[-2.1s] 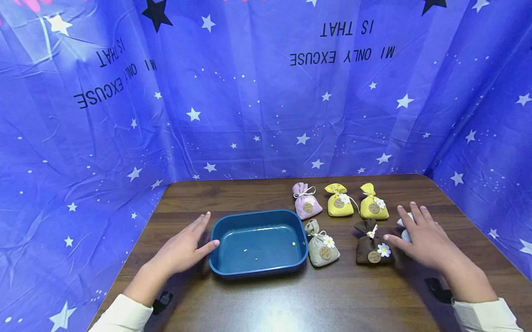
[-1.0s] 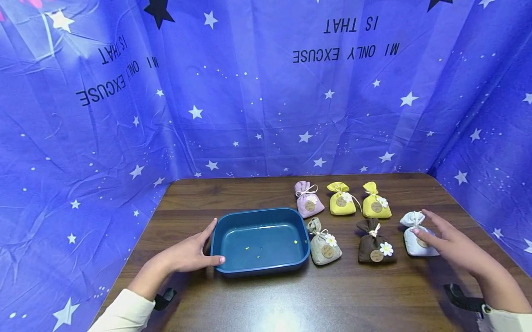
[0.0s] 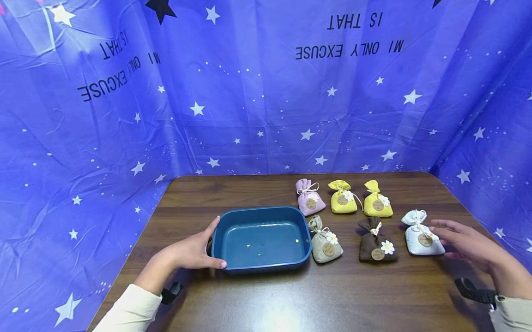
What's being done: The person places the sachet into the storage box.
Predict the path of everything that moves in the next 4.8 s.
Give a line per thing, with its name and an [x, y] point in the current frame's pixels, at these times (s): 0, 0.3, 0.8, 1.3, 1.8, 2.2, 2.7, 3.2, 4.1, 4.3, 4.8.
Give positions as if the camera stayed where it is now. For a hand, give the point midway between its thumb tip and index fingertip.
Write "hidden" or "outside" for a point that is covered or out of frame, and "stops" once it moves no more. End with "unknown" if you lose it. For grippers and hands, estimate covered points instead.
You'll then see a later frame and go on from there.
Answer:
white sachet: [421, 236] [421, 236] [421, 236] [420, 236] [419, 236] [417, 237] [415, 233] [410, 224] [390, 214] [383, 213] [371, 208]
right hand: [432, 230] [434, 230] [433, 232] [429, 235] [429, 236] [427, 237] [424, 234] [421, 225] [401, 215] [394, 213] [382, 210]

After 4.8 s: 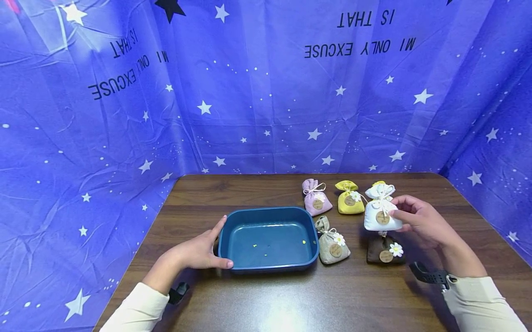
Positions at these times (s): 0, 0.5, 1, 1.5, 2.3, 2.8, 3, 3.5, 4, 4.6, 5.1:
white sachet: [382, 210] [365, 207] [351, 204] [336, 203] [317, 193] [300, 191] [291, 192] [274, 195] [262, 200] [251, 208] [244, 216]
right hand: [391, 211] [375, 206] [358, 203] [343, 201] [324, 189] [306, 188] [297, 189] [279, 191] [267, 196] [254, 203] [247, 212]

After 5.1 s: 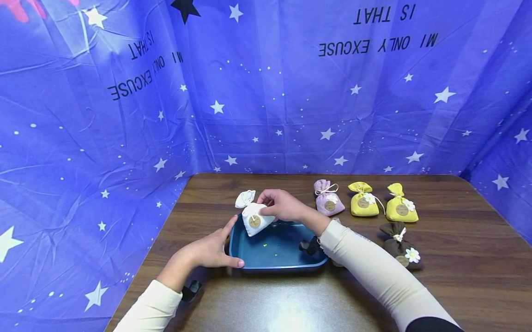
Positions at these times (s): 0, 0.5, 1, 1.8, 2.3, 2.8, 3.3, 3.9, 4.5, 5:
white sachet: [255, 216] [251, 223] [251, 228] stops
right hand: [258, 211] [254, 218] [255, 221] [273, 207] [300, 199] [328, 199] [359, 202] [403, 216] [418, 236] [412, 247]

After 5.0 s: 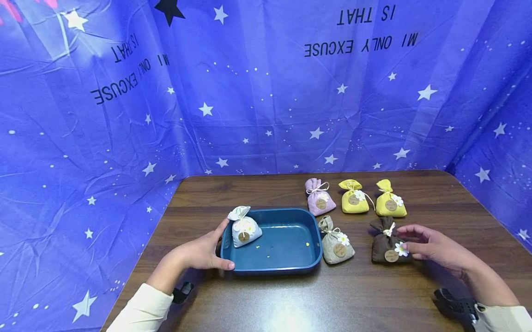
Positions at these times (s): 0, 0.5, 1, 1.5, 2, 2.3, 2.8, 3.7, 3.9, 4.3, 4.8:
dark brown sachet: [389, 245] [388, 245] [389, 245] [387, 244] [379, 234] [374, 231] [364, 224] [348, 218] [344, 216] [335, 213] [321, 210]
right hand: [401, 241] [398, 243] [397, 244] [397, 243] [390, 234] [385, 229] [376, 223] [360, 217] [357, 214] [347, 210] [333, 207]

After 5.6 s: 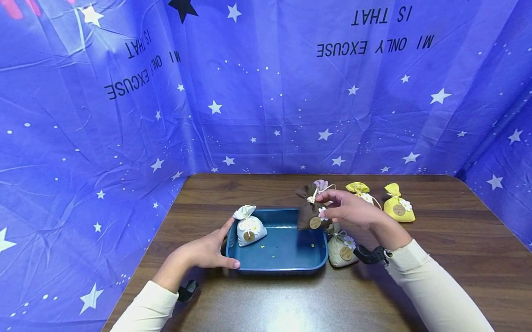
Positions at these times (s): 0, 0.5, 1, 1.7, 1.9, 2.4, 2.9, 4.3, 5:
dark brown sachet: [312, 213] [301, 214] [288, 216] [277, 219] [275, 220] [272, 226] [274, 231] stops
right hand: [319, 210] [307, 210] [293, 213] [282, 216] [280, 217] [279, 222] [278, 221] [337, 217] [349, 233]

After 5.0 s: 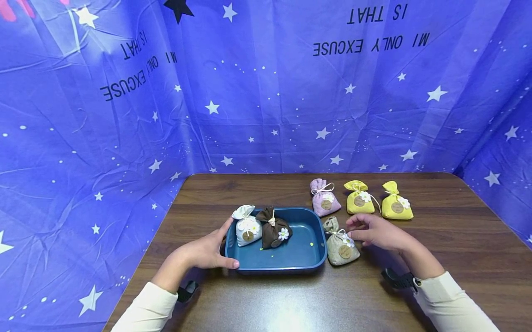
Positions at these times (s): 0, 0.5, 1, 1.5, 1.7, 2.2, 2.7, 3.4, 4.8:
beige sachet: [341, 245] [341, 245] [341, 245] [340, 246] [340, 245] [341, 245] [341, 242] [343, 235] [337, 221]
right hand: [347, 232] [346, 238] [343, 238] [343, 240] [344, 240] [344, 240] [346, 238] [350, 230] [345, 216]

